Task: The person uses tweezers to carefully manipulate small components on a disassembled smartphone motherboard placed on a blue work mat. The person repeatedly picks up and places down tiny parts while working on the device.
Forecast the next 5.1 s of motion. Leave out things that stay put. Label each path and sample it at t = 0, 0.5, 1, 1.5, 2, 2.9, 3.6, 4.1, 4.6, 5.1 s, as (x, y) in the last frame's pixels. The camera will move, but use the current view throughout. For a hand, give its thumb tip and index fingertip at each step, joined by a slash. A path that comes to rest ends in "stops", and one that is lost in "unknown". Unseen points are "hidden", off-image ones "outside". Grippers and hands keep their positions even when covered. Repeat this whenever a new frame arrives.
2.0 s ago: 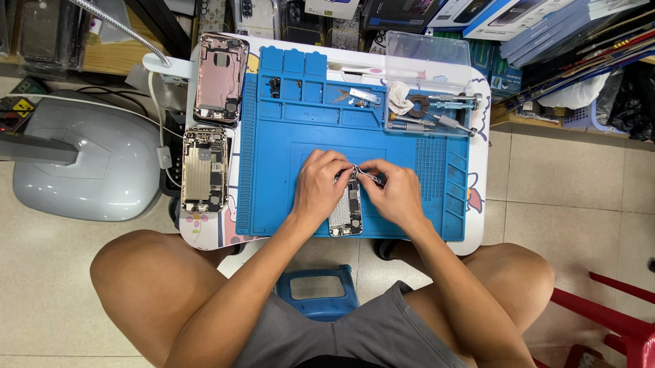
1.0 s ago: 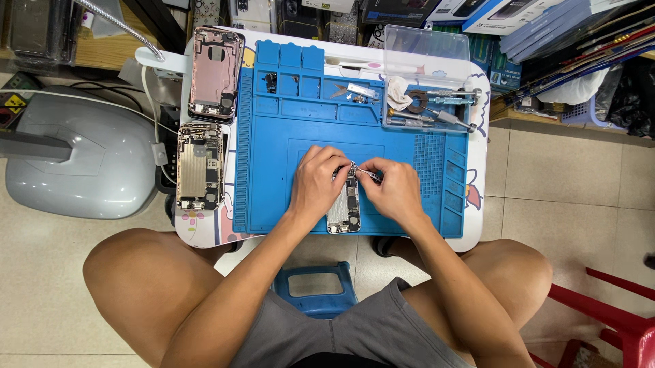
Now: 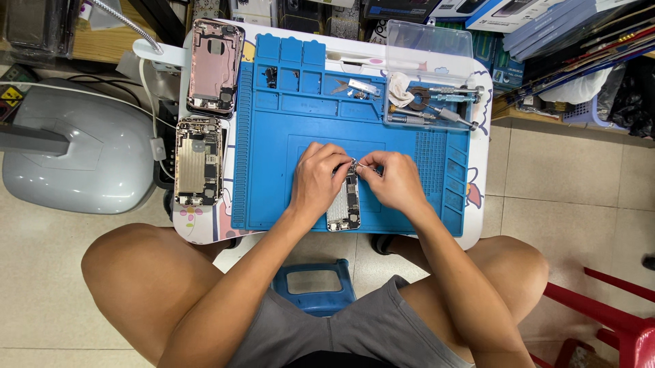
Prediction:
curved metal tweezers: (372, 170) (367, 173) (366, 169) (363, 167) (392, 162) (403, 165) (392, 165) (386, 164) (382, 163) (380, 166)
left hand: (348, 163)/(350, 163) (348, 164)/(350, 163) (347, 163)/(349, 162) (348, 163)/(349, 162) (348, 165)/(348, 164) (362, 190)/(352, 164) (358, 210)/(350, 163) stops
right hand: (363, 170)/(361, 170) (363, 171)/(361, 171) (365, 168)/(362, 169) (364, 163)/(363, 167) (378, 156)/(379, 155) (400, 165)/(396, 157) (376, 164)/(371, 157) (372, 166)/(366, 159) (369, 165)/(365, 162) (368, 166)/(362, 163)

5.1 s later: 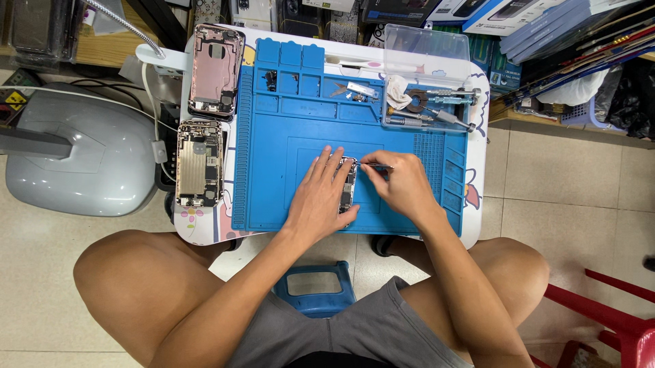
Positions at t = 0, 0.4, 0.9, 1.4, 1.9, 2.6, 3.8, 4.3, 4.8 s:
curved metal tweezers: (379, 167) (378, 162) (374, 154) (375, 154) (371, 147) (376, 155) stops

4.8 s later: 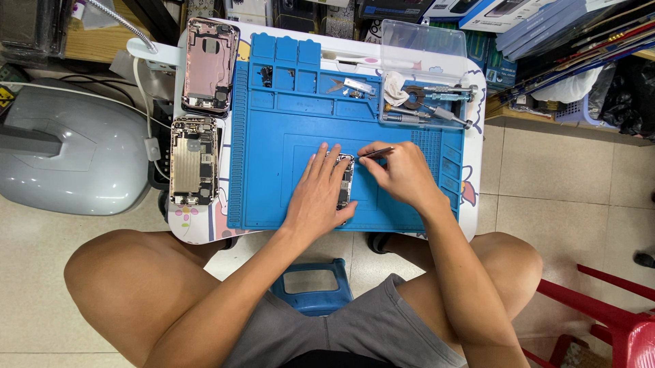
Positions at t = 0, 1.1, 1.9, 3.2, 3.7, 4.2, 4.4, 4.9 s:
curved metal tweezers: (377, 152) (378, 153) (390, 158) (372, 169) stops
left hand: (354, 204)/(347, 160) (354, 204)/(347, 160) (351, 176)/(349, 159) (349, 160)/(345, 159) stops
right hand: (366, 160)/(362, 156) (366, 160)/(360, 155) (371, 157)/(368, 143) (360, 166)/(362, 168) stops

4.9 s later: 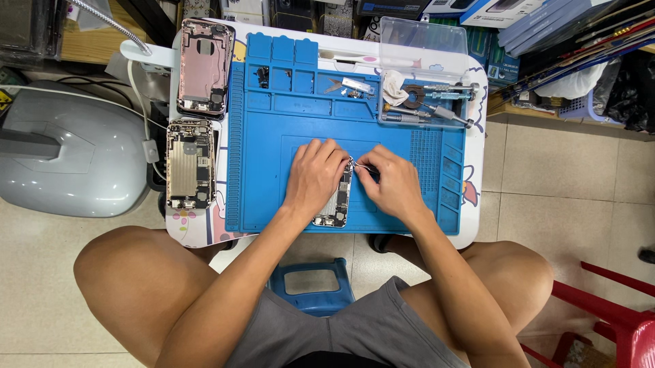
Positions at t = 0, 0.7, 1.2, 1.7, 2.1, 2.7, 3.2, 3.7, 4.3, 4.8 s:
curved metal tweezers: (369, 170) (376, 166) (403, 153) (408, 160) stops
light blue precision screwdriver: (445, 95) (445, 95) (445, 95) (446, 95) (455, 99) (383, 150) (372, 155) (362, 156) stops
right hand: (358, 167)/(361, 170) (362, 163)/(366, 160) (395, 144)/(398, 140) (460, 103)/(461, 95) (467, 105)/(468, 96) (381, 147)/(388, 145) (369, 152)/(375, 151) (365, 150)/(363, 149) (365, 160)/(360, 154) (362, 159)/(359, 152)

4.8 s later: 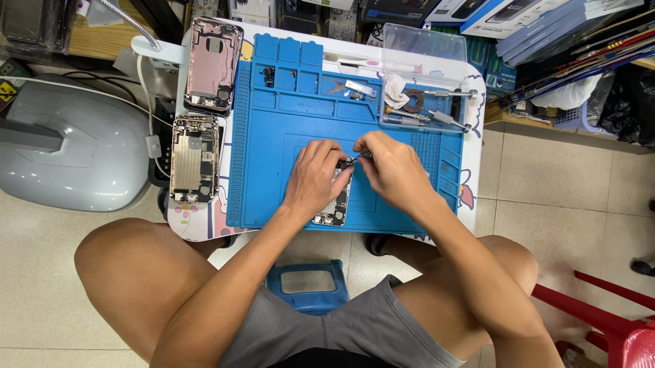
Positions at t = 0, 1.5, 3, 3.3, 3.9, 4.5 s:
light blue precision screwdriver: (364, 155) (363, 156) (368, 154) (401, 146) (451, 105) (448, 110)
left hand: (348, 169)/(343, 162) (352, 200)/(347, 163) stops
right hand: (364, 158)/(361, 151) (367, 160)/(360, 154) (369, 159)/(366, 151) (395, 145)/(400, 143) (448, 110)/(447, 102) (448, 126)/(455, 124)

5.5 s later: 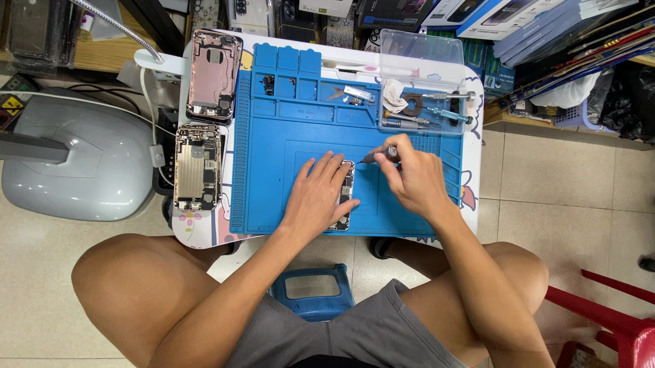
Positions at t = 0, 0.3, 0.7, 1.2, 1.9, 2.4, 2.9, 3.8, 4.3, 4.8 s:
gray precision screwdriver: (381, 155) (371, 157) (369, 156) (369, 156) (369, 155) (370, 155) (369, 155) (368, 163) (372, 158) (370, 156)
right hand: (379, 155)/(388, 153) (368, 157)/(376, 155) (366, 158)/(374, 153) (367, 158)/(373, 153) (366, 158)/(374, 153) (368, 155)/(376, 152) (367, 156)/(375, 153) (358, 162)/(376, 161) (364, 155)/(373, 157) (368, 152)/(375, 153)

